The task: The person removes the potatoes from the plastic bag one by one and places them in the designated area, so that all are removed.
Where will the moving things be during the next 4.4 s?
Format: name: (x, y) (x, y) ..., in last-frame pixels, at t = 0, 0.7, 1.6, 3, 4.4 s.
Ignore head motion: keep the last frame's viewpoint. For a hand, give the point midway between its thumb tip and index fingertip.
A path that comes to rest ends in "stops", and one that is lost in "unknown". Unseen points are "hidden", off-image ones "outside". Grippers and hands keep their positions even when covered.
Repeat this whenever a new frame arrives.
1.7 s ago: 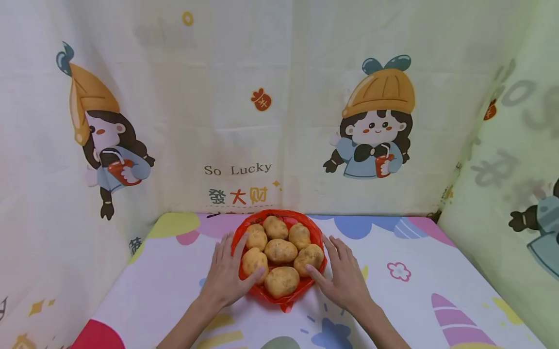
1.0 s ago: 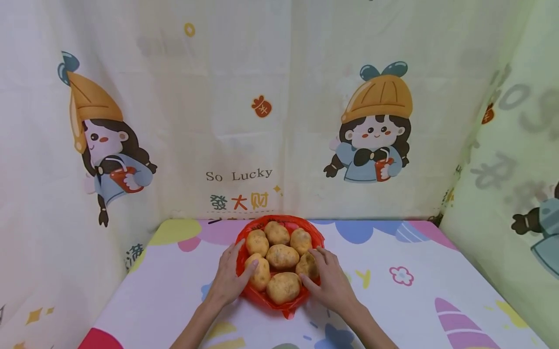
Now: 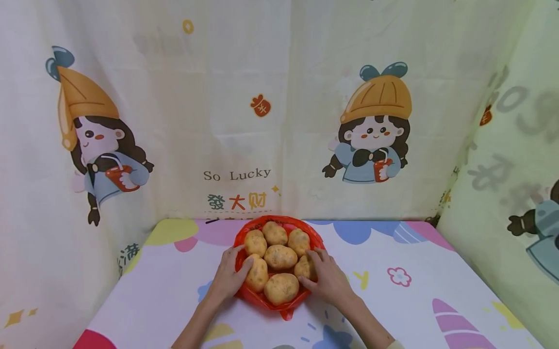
small yellow-brown potato: (304, 268) (306, 268) (323, 259) (336, 250) (346, 248)
right hand: (303, 269) (304, 269) (319, 263) (332, 253) (327, 240)

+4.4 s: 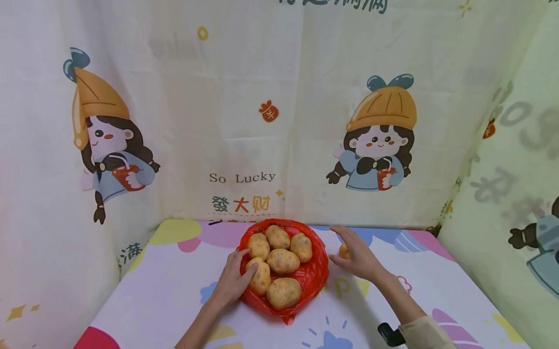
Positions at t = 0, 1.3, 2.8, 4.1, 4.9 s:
right hand: (330, 245) (308, 255) (306, 252) (299, 250) (300, 252)

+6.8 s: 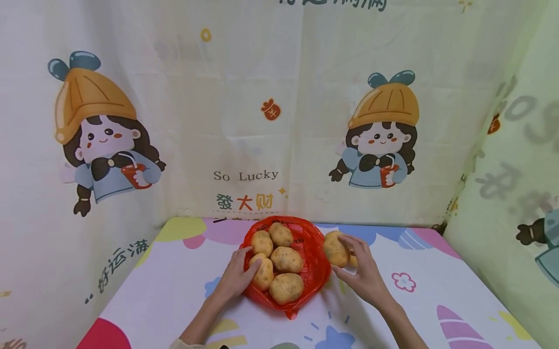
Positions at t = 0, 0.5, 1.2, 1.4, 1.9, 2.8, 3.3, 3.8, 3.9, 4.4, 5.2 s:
oval yellow-brown potato: (336, 249) (351, 251) (368, 249) (374, 249) (379, 251) (381, 258) stops
right hand: (338, 256) (353, 257) (372, 254) (376, 254) (380, 257) (383, 263) (380, 259) (364, 253) (359, 252) (336, 252) (303, 256)

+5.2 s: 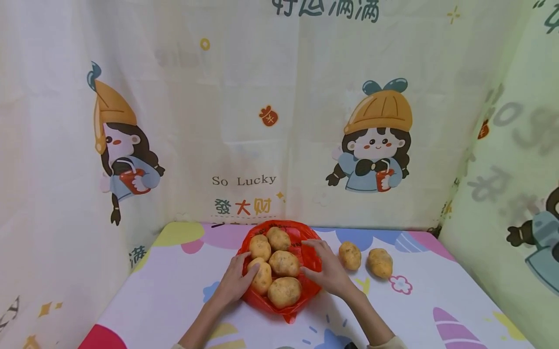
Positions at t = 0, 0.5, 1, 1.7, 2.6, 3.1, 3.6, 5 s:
large oblong yellow-brown potato: (285, 264) (285, 264) (282, 262) (282, 262) (296, 252) (309, 252) (328, 250) (371, 246)
right hand: (301, 259) (287, 263) (282, 262) (282, 262) (297, 254) (310, 253) (332, 253) (377, 248)

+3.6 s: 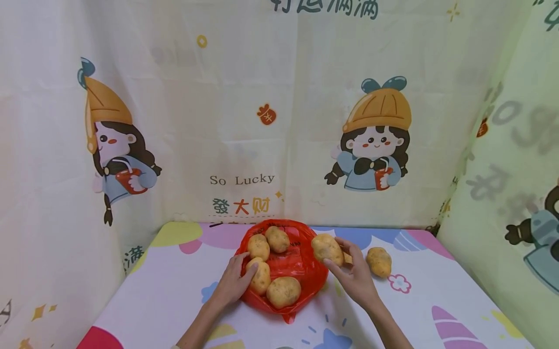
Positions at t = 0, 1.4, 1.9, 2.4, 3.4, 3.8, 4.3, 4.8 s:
large oblong yellow-brown potato: (327, 250) (370, 245) (379, 246) (388, 250) (406, 257) stops
right hand: (330, 252) (376, 248) (386, 248) (394, 250) (414, 257) (414, 258) stops

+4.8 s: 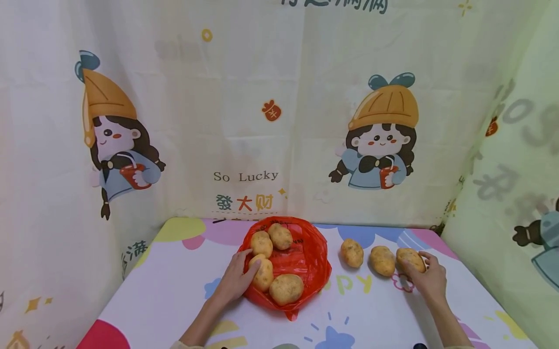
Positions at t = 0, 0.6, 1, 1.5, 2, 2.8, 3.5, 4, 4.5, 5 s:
right hand: (417, 261) (420, 259) (411, 250) (391, 244) (371, 246) (333, 253) (307, 264) (291, 273) (287, 279) (282, 289)

